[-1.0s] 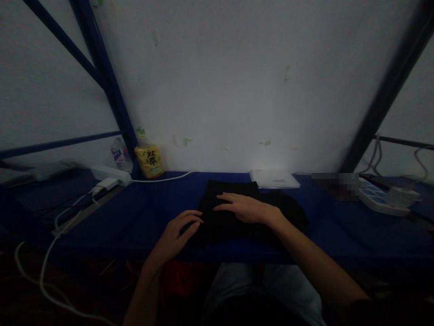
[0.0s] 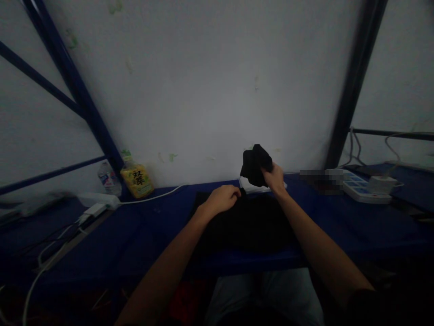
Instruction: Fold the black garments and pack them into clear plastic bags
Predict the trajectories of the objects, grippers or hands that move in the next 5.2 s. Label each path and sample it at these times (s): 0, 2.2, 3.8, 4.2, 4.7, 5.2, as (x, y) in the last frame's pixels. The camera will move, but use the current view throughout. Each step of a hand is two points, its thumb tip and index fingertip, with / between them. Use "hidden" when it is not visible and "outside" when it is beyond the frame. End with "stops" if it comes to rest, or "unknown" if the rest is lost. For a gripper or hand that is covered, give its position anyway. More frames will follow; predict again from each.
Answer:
black garment: (256, 165) (238, 195) (234, 202) (233, 190) (231, 188) (229, 186)
clear plastic bag: (256, 186) hidden (234, 192) (232, 186) (233, 185) (235, 183)
right hand: (261, 166)/(261, 164) (249, 208)/(237, 202) (234, 201)/(229, 194) (236, 193)/(233, 184) (231, 192)/(229, 188) (231, 189)/(228, 187)

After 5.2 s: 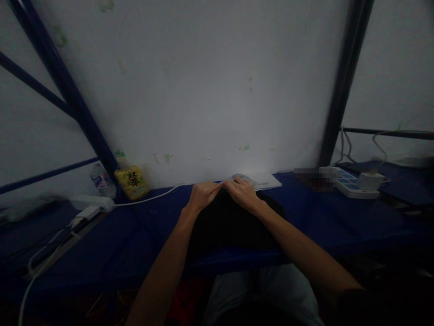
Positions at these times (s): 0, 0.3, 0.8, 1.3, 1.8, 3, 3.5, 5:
black garment: (226, 186) (225, 185) (221, 199) (223, 202) (224, 200) (217, 186) stops
clear plastic bag: (231, 183) (225, 185) (221, 199) (222, 200) (223, 198) (216, 186) stops
black garment: (226, 225) (226, 225) (226, 225) (226, 225) (226, 225) (225, 220) (222, 226) (217, 226)
left hand: (221, 189)/(224, 187) (212, 182)/(214, 181) (216, 189)/(218, 184) (228, 201)/(224, 191) (226, 211)/(228, 195) (216, 198)/(213, 194) (201, 203)/(202, 200) (193, 208)/(198, 208)
right hand: (227, 188)/(225, 186) (240, 179)/(237, 177) (232, 194)/(228, 185) (228, 203)/(223, 193) (231, 196)/(229, 190) (233, 201)/(229, 196) (234, 201)/(231, 198) (244, 195)/(240, 199)

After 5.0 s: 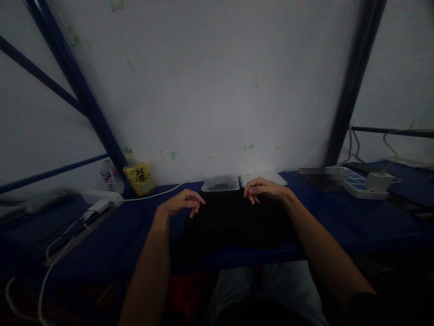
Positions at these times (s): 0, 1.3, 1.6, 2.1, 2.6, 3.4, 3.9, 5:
black garment: (227, 218) (226, 220) (226, 218) (229, 215) (224, 212) (226, 208) (225, 205) (235, 208)
left hand: (199, 203)/(203, 204) (218, 202)/(223, 196) (222, 212)/(224, 208) (218, 200)/(220, 201) (225, 211)/(227, 213) (216, 204)/(218, 206) (221, 195)/(224, 195) (253, 178)/(258, 176)
right hand: (249, 192)/(245, 196) (237, 201)/(230, 202) (258, 208)/(244, 212) (255, 187)/(253, 193) (231, 209)/(224, 205) (248, 210)/(227, 206) (237, 215)/(224, 206) (236, 207)/(232, 207)

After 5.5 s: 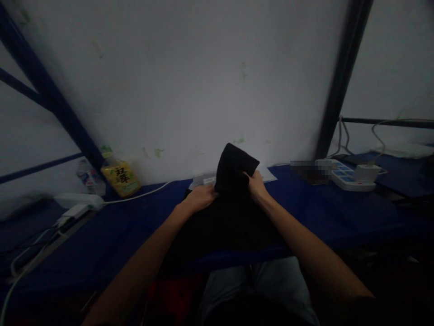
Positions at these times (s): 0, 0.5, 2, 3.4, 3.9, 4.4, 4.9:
black garment: (235, 169) (244, 174) (217, 193) (215, 189) hidden hidden hidden
clear plastic bag: (212, 185) (213, 194) (194, 193) (209, 187) (210, 188) (213, 189) (217, 189)
left hand: (217, 197)/(224, 192) (216, 214)/(229, 209) (213, 205)/(218, 201) (217, 206)/(235, 192) (208, 202)/(225, 188) (212, 204)/(231, 190) (213, 205)/(233, 193)
right hand: (240, 173)/(237, 174) (246, 176)/(249, 173) (229, 203)/(219, 193) unknown

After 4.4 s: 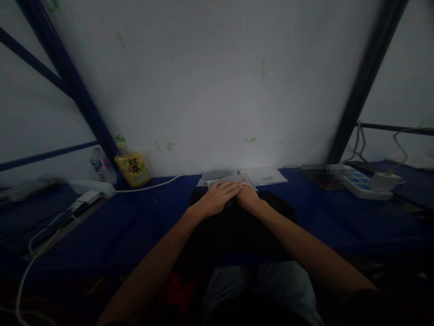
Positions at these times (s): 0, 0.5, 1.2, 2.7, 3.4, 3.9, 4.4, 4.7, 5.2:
black garment: hidden hidden (230, 188) hidden (225, 183) stops
left hand: (223, 199)/(244, 187) (225, 201)/(246, 189) (221, 197)/(232, 185) (222, 189)/(225, 188) (216, 183)/(220, 183) (211, 180)/(214, 179) (212, 181)/(214, 182) (211, 181)/(212, 182) (195, 174)/(200, 178)

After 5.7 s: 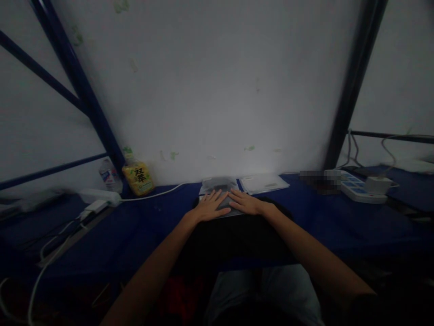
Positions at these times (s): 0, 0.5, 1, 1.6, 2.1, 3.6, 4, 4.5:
black garment: (224, 204) (226, 205) (224, 183) (221, 179) stops
clear plastic bag: (223, 203) (224, 203) (222, 183) (220, 180) stops
black garment: (224, 238) (224, 238) (224, 238) (233, 218) (230, 218) (205, 227) (207, 227) (205, 222)
left hand: (229, 212)/(228, 194) (227, 218)/(232, 202) (220, 180)/(226, 173) (216, 197)/(216, 192) (199, 193)/(198, 191) (194, 246)/(199, 230) (192, 241)/(197, 226) (192, 240)/(197, 227)
right hand: (231, 205)/(227, 194) (235, 199)/(229, 194) (243, 191)/(240, 189) (243, 193)/(240, 190) (242, 190)/(239, 187) (231, 224)/(229, 224) (251, 222)/(255, 220) (204, 224)/(206, 213)

